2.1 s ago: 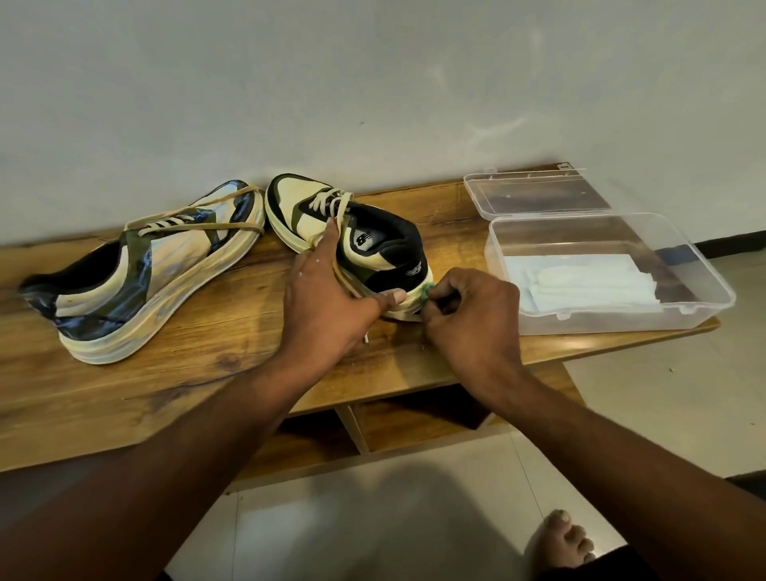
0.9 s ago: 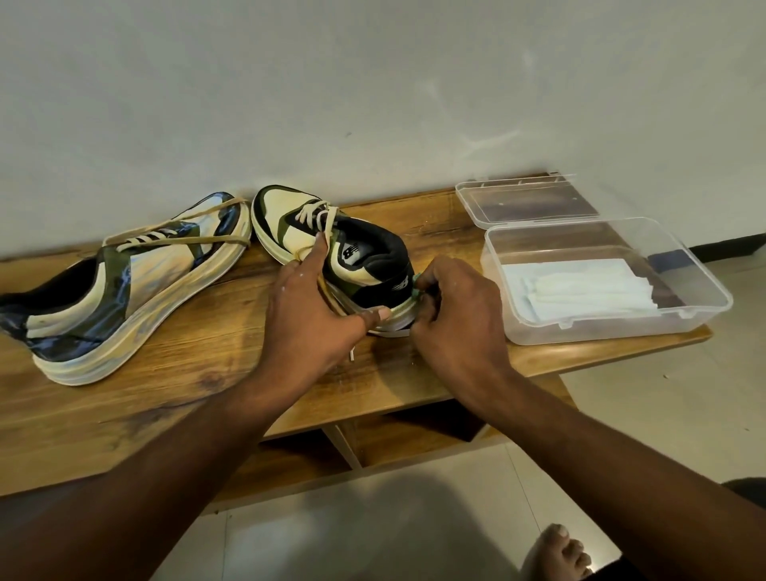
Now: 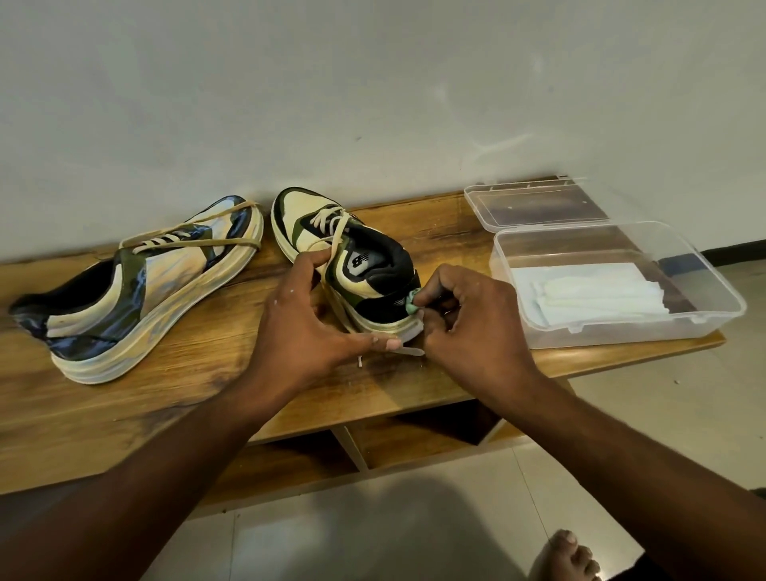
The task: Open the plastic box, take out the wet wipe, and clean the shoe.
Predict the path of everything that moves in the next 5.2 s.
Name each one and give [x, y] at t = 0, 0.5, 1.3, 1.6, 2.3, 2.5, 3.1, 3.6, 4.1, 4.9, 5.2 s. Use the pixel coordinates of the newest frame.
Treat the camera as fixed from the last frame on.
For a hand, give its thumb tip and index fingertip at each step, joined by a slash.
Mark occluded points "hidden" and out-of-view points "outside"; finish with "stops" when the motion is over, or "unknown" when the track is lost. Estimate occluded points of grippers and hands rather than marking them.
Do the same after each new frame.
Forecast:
cream, olive and black sneaker: [347, 261] [331, 269] [319, 275] [321, 275] [343, 286] [336, 282] stops
crumpled green wet wipe: [413, 302] [371, 337] [363, 334] [370, 338] [343, 333] [369, 298] [370, 249] [380, 252] [384, 249] [388, 252] [350, 288]
left hand: [402, 343]/[342, 250] [379, 371]/[321, 259] [340, 381]/[306, 249] [343, 381]/[309, 251] [308, 371]/[302, 279] [309, 365]/[299, 275] [308, 361]/[300, 274] [311, 360]/[301, 279] [311, 359]/[301, 278] [309, 358]/[303, 273] [311, 354]/[296, 274]
right hand: [424, 314]/[417, 302] [379, 341]/[378, 333] [367, 350]/[369, 340] [377, 346]/[374, 338] [347, 347]/[344, 340] [373, 309]/[375, 295] [372, 250]/[371, 241] [386, 244]/[381, 230] [391, 250]/[384, 235] [388, 261]/[394, 240] [353, 305]/[347, 290]

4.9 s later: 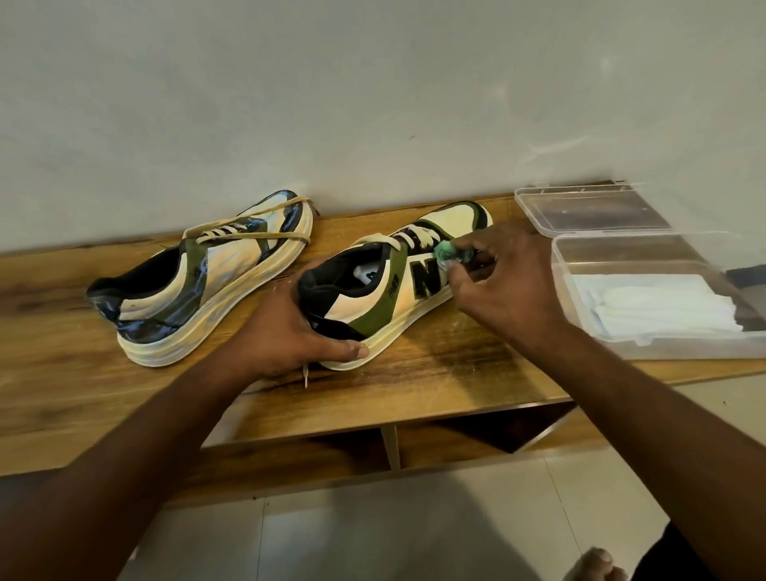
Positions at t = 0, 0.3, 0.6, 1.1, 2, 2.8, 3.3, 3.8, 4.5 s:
cream, olive and black sneaker: [395, 279] [395, 277] [393, 272] [430, 271] [468, 263] stops
cream and olive sneaker with blue smears: [206, 278] [206, 278] [206, 278] [206, 278] [206, 278] [206, 269] [228, 265] [299, 298] [279, 310]
crumpled green wet wipe: [446, 253] [408, 288] [421, 298] [482, 213] [512, 178] [278, 278] [303, 268] [336, 272] [297, 244]
left hand: [366, 356]/[360, 270] [366, 352]/[351, 271] [367, 347]/[355, 273] [444, 366]/[390, 248] [493, 325]/[424, 239] [208, 297]/[170, 256] [223, 294]/[214, 263] [291, 311]/[279, 278] [251, 266]/[241, 289]
right hand: [447, 262]/[452, 241] [410, 305]/[405, 289] [421, 309]/[417, 299] [478, 220]/[490, 207] [508, 169]/[523, 165] [286, 292]/[281, 277] [312, 281]/[304, 265] [340, 287]/[343, 270] [302, 256]/[304, 224]

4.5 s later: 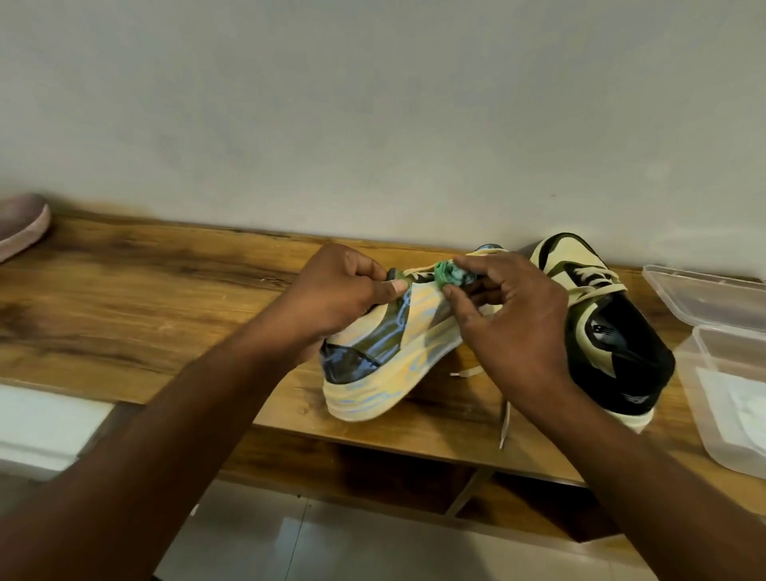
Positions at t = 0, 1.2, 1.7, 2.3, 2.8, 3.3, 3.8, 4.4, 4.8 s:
cream and olive sneaker with blue smears: [413, 329] [407, 295] [405, 290] [410, 282] [418, 280] [421, 283] stops
crumpled green wet wipe: [450, 274] [387, 270] [395, 274] [372, 276] [369, 275] [364, 273] [355, 276] [342, 290] [331, 302]
left hand: [403, 284]/[387, 302] [382, 323]/[344, 295] [365, 333]/[348, 304] [367, 331]/[351, 298] [382, 335]/[353, 293] [377, 350]/[355, 298] [379, 342]/[353, 297] [376, 337]/[351, 298] [372, 336]/[351, 298]
right hand: [452, 286]/[461, 259] [400, 278]/[399, 260] [405, 286]/[402, 262] [382, 286]/[380, 270] [383, 285]/[376, 268] [375, 287]/[367, 270] [367, 287]/[357, 275] [362, 304]/[352, 285] [347, 313]/[338, 295]

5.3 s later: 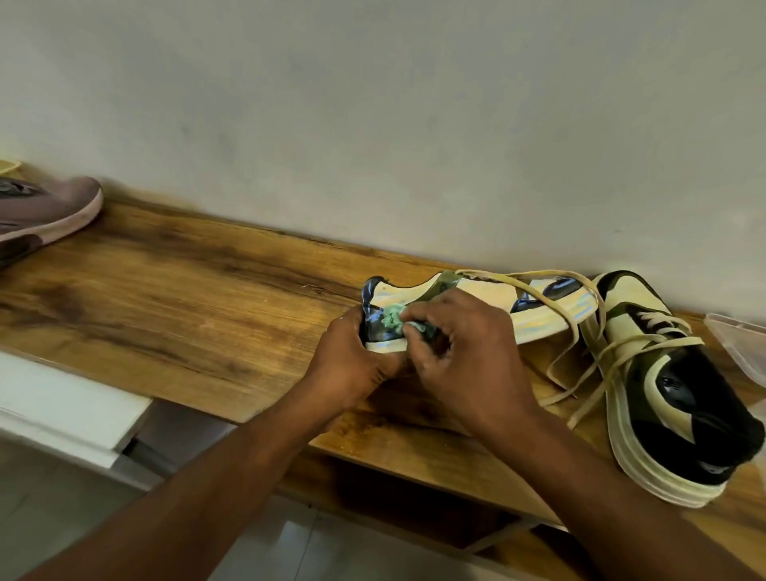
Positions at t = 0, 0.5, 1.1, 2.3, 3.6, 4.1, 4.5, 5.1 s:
cream and olive sneaker with blue smears: [479, 309] [480, 308] [475, 314] [482, 311] [473, 317] [459, 315] stops
crumpled green wet wipe: [394, 319] [381, 336] [423, 310] [397, 309] [441, 305] [430, 311] [449, 310] [442, 310]
left hand: [423, 362]/[398, 318] [416, 364]/[397, 322] [436, 370]/[402, 317] [418, 352]/[408, 327] [436, 374]/[401, 314] [417, 363]/[389, 309] [425, 362]/[390, 309] [414, 367]/[388, 308]
right hand: [410, 334]/[405, 313] [398, 346]/[388, 327] [436, 320]/[428, 300] [407, 323]/[405, 305] [454, 318]/[450, 301] [430, 334]/[430, 313] [452, 329]/[451, 315] [451, 327]/[446, 307]

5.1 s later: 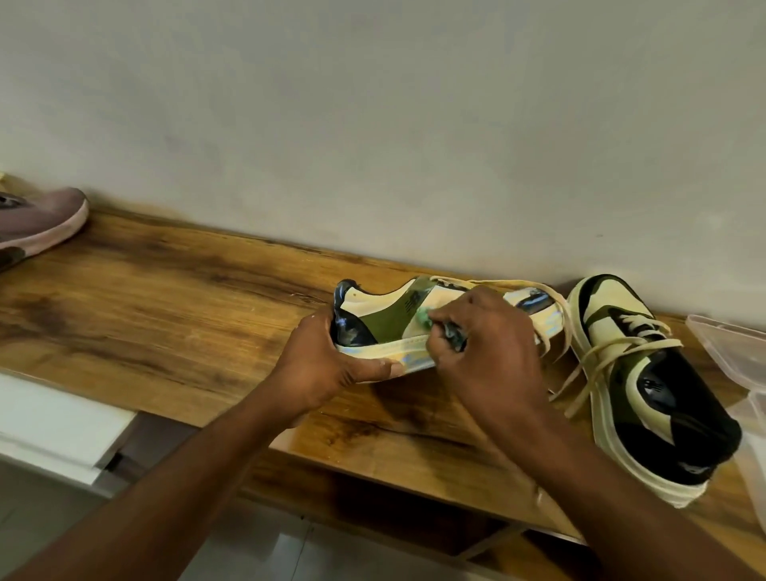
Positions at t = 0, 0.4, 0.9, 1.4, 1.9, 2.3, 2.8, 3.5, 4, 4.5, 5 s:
cream and olive sneaker with blue smears: [443, 323] [444, 336] [443, 338] [444, 341] [445, 342] [446, 343] [434, 332] [417, 326] [414, 321] [414, 322] [393, 334]
crumpled green wet wipe: [427, 317] [428, 314] [442, 309] [452, 309] [462, 300] [439, 306] [417, 320] [480, 298] [500, 291] [487, 296] [478, 323]
left hand: [399, 375]/[374, 317] [402, 381]/[370, 314] [399, 386]/[371, 310] [399, 390]/[375, 313] [402, 389]/[376, 315] [403, 390]/[375, 312] [380, 381]/[359, 317] [364, 377]/[345, 316] [361, 370]/[346, 311] [359, 370]/[345, 315] [322, 369]/[315, 301]
right hand: [436, 334]/[430, 315] [428, 329]/[425, 311] [446, 318]/[441, 306] [459, 313]/[453, 307] [469, 305]/[465, 298] [448, 315]/[444, 308] [419, 348]/[414, 336] [489, 308]/[489, 301] [501, 304]/[502, 294] [487, 309]/[488, 300] [491, 331]/[489, 325]

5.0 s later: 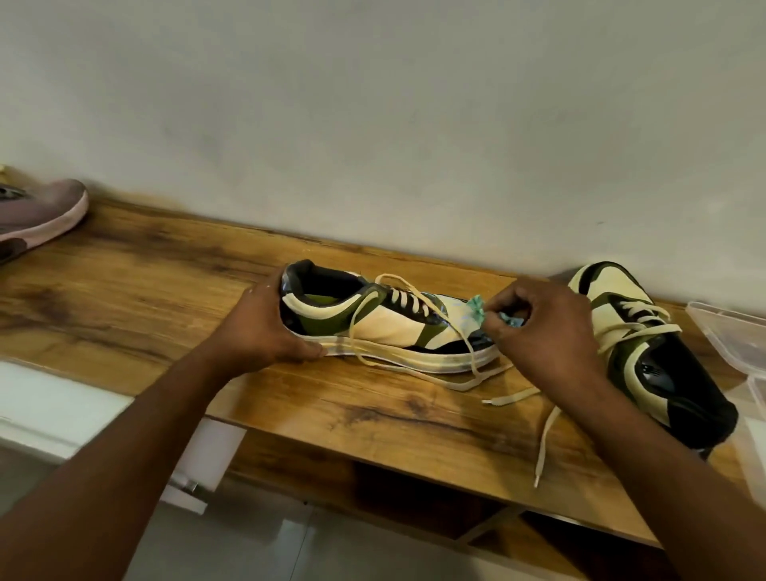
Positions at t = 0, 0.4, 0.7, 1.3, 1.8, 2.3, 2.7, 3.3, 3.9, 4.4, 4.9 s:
cream and olive sneaker with blue smears: [393, 321] [393, 310] [399, 309] [411, 311] [418, 311] stops
crumpled green wet wipe: [478, 309] [468, 311] [492, 293] [466, 348] [418, 359] [410, 351] [410, 335] [432, 325] [405, 331] [393, 347] [413, 364]
left hand: [323, 356]/[315, 289] [333, 327]/[305, 279] [398, 349]/[313, 291] [431, 396]/[392, 287] [449, 413]/[401, 291] [440, 412]/[406, 290] [440, 411]/[406, 292] [440, 409]/[405, 290] [435, 410]/[407, 291] stops
right hand: [490, 317]/[488, 311] [468, 326]/[475, 319] [495, 301]/[498, 285] [476, 353]/[468, 351] [421, 372]/[410, 366] [425, 365]/[412, 359] [418, 349]/[406, 342] [420, 332]/[408, 324] [406, 336]/[391, 329] [404, 348]/[392, 342] [425, 364]/[417, 357]

